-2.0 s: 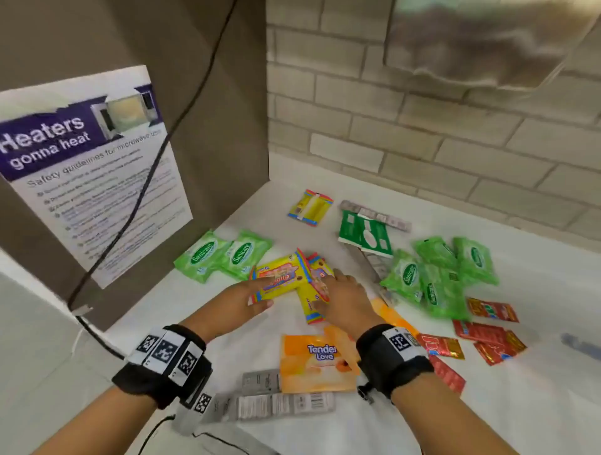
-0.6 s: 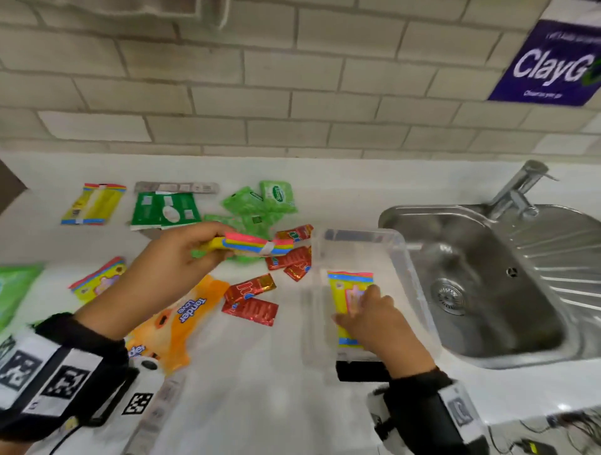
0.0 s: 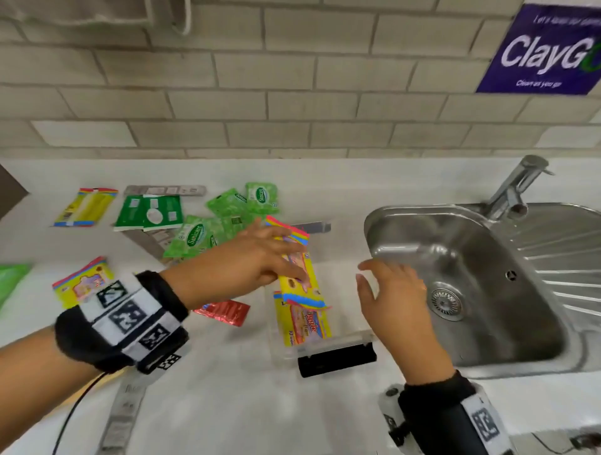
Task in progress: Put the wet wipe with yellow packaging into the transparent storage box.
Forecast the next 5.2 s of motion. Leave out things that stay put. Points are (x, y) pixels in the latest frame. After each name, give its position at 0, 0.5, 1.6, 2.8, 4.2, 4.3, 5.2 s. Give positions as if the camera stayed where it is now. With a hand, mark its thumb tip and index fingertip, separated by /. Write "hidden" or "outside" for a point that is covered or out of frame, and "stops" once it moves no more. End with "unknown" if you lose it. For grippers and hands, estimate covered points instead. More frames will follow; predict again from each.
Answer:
yellow wet wipe pack: (299, 267) (316, 311) (298, 321) (298, 321) (298, 321) hidden hidden
yellow wet wipe pack: (85, 283) (85, 283) (85, 283) (85, 283) (159, 227) (186, 234) (302, 313)
yellow wet wipe pack: (85, 207) (85, 207) (85, 207) (79, 215) (313, 290) (302, 303) hidden
left hand: (280, 277)/(304, 283) (304, 331)/(296, 329) (292, 288)/(310, 276) outside/(10, 259) (153, 231)/(131, 197) (178, 236)/(159, 204) (293, 312)/(301, 283)
right hand: (359, 279)/(355, 268) (361, 321)/(363, 271) (296, 268)/(287, 245) (44, 253)/(73, 237) (330, 284)/(325, 271) (315, 301)/(308, 288) (364, 308)/(352, 262)

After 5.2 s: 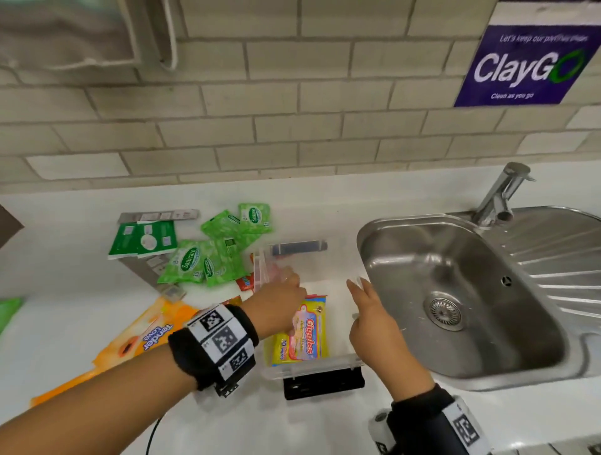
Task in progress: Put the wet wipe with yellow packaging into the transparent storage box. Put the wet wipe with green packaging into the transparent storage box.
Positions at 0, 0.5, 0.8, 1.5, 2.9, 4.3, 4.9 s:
green Sanicare wet wipe pack: (8, 311) (8, 311) (8, 311) (8, 311) (67, 305) (316, 324) (298, 339)
green Sanicare wet wipe pack: (186, 262) (186, 262) (186, 262) (186, 262) (157, 246) hidden hidden
orange Tender Love wet wipe pack: (66, 387) (66, 387) (66, 387) (106, 370) (83, 348) stops
orange Tender Love wet wipe pack: (146, 336) (146, 336) (146, 336) (153, 326) (151, 311) stops
left hand: (292, 330)/(299, 300) (291, 312)/(291, 308) (199, 299)/(211, 286) (84, 409)/(112, 357) (68, 317)/(56, 285) (330, 323)/(303, 276) (333, 317)/(336, 307)
right hand: (363, 323)/(349, 277) (357, 313)/(346, 281) (225, 288)/(214, 269) (165, 298)/(165, 288) (145, 274)/(163, 238) (366, 318)/(351, 279) (351, 302)/(342, 271)

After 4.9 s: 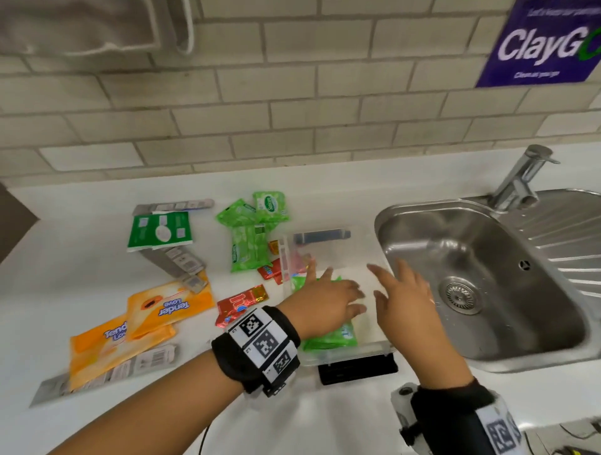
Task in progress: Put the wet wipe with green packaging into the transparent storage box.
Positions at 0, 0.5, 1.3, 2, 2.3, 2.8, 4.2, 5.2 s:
green Sanicare wet wipe pack: outside outside outside (20, 337) (116, 280) (283, 259) (323, 308) (328, 310)
green Sanicare wet wipe pack: (327, 328) (317, 309) (317, 309) (317, 309) (317, 309) hidden hidden hidden
green Sanicare wet wipe pack: (249, 248) (234, 226) (219, 252) (205, 283) (327, 263) (340, 308) hidden hidden
left hand: (362, 306)/(362, 296) (154, 261)/(169, 248) (9, 315)/(10, 301) (18, 355)/outside (124, 302)/(106, 252) (298, 290)/(274, 224) (372, 321)/(367, 324) (132, 256)/(141, 250)
right hand: (379, 291)/(368, 260) (189, 228)/(194, 205) (159, 265)/(174, 227) (129, 269)/(138, 257) (277, 254)/(289, 227) (328, 294)/(348, 266) (393, 301)/(374, 272) (227, 210)/(230, 197)

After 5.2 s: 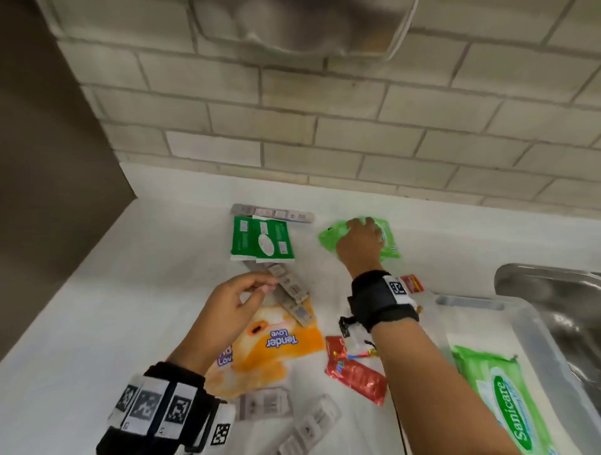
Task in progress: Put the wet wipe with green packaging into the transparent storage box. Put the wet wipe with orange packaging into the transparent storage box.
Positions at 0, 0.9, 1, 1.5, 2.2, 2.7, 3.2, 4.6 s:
green Sanicare wet wipe pack: (335, 237) (382, 260) (386, 266) outside outside (534, 410) hidden (585, 441)
green Sanicare wet wipe pack: (386, 239) (345, 236) (345, 237) (357, 266) (556, 442) hidden hidden hidden
orange Tender Love wet wipe pack: (235, 373) (235, 373) (235, 373) (235, 373) (235, 373) (235, 373) (235, 373) (210, 327)
orange Tender Love wet wipe pack: (277, 335) (277, 335) (277, 335) (277, 335) (277, 335) (277, 335) (277, 335) (388, 311)
left hand: (267, 287)/(280, 283) (346, 250)/(335, 228) (339, 247)/(328, 226) (348, 260)/(341, 238) (557, 418)/(585, 436) outside/(509, 353) (533, 419)/(515, 345) (201, 331)/(196, 318)
right hand: (349, 242)/(349, 225) (392, 271)/(417, 254) (395, 272)/(415, 258) outside outside outside/(542, 404) (562, 393)/(547, 379) (397, 322)/(390, 318)

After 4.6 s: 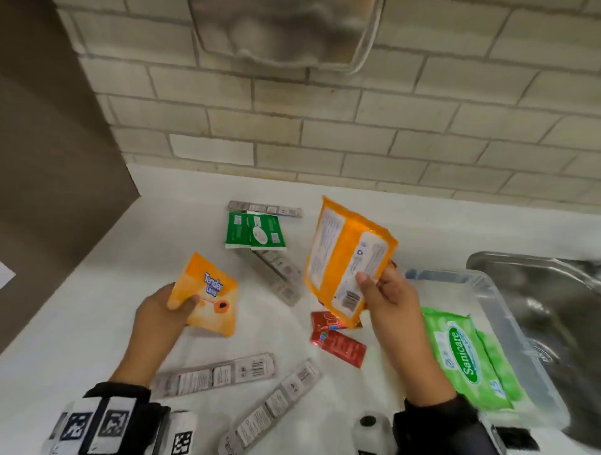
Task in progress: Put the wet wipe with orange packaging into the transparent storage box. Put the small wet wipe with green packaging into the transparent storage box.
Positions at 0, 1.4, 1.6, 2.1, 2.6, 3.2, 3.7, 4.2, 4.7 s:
orange Tender Love wet wipe pack: (205, 294) outside outside (559, 350) (515, 344) hidden hidden hidden (527, 352)
orange Tender Love wet wipe pack: (347, 261) (572, 372) (556, 372) (528, 348) (512, 349) stops
small dark green wet wipe pack: (263, 231) (263, 231) (263, 231) (263, 231) (263, 231) (263, 231) (254, 230) (271, 239) (288, 261)
small dark green wet wipe pack: (236, 229) (236, 229) (236, 229) (236, 229) (236, 229) (236, 229) (236, 229) (242, 237) (243, 252)
left hand: (197, 296)/(193, 286) (549, 295)/(575, 261) (526, 367)/(551, 377) (532, 395)/(561, 399) (537, 402)/(559, 396) (398, 297)/(417, 296) (207, 278)/(224, 272) (227, 254)/(243, 230) (237, 269)/(253, 255)
right hand: (358, 273)/(349, 266) outside (597, 338)/(581, 338) (547, 351)/(550, 374) (518, 353)/(498, 355) (485, 239)/(475, 237) (250, 246)/(253, 226) (273, 253)/(268, 247) (292, 278)/(291, 275)

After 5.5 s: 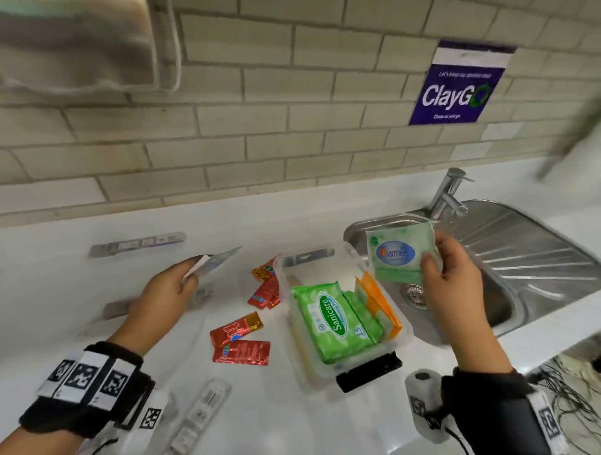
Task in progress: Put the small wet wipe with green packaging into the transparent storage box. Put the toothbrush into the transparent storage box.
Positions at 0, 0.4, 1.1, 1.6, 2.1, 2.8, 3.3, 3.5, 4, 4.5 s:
small dark green wet wipe pack: (402, 252) (376, 297) (379, 309) (379, 309) (379, 309) (379, 309) (379, 309) (379, 309) hidden hidden
small dark green wet wipe pack: (212, 263) (262, 259) (411, 249) (378, 289) (394, 320) (384, 309) stops
toothbrush in grey blister pack: (146, 430) (146, 430) (146, 430) (146, 430) (146, 430) (146, 430) (146, 430) (146, 430) outside (77, 437)
toothbrush in grey blister pack: (198, 417) (198, 417) (198, 417) (198, 417) (198, 417) (198, 417) (198, 417) (198, 417) (198, 417) outside
left hand: (194, 274)/(206, 254) (248, 271)/(266, 253) (385, 251)/(385, 232) (398, 330)/(398, 323) (393, 329)/(395, 319) (392, 330)/(395, 324) (390, 326)/(395, 314) (358, 306)/(367, 300) (184, 416)/(186, 392) (89, 446)/(126, 402)
right hand: (428, 255)/(419, 234) (390, 305)/(378, 289) (436, 251)/(437, 237) (385, 288)/(394, 297) (375, 292)/(382, 302) (367, 273)/(366, 312) (371, 254)/(369, 292) (356, 233)/(345, 243) (195, 339)/(186, 333) (194, 405)/(181, 403)

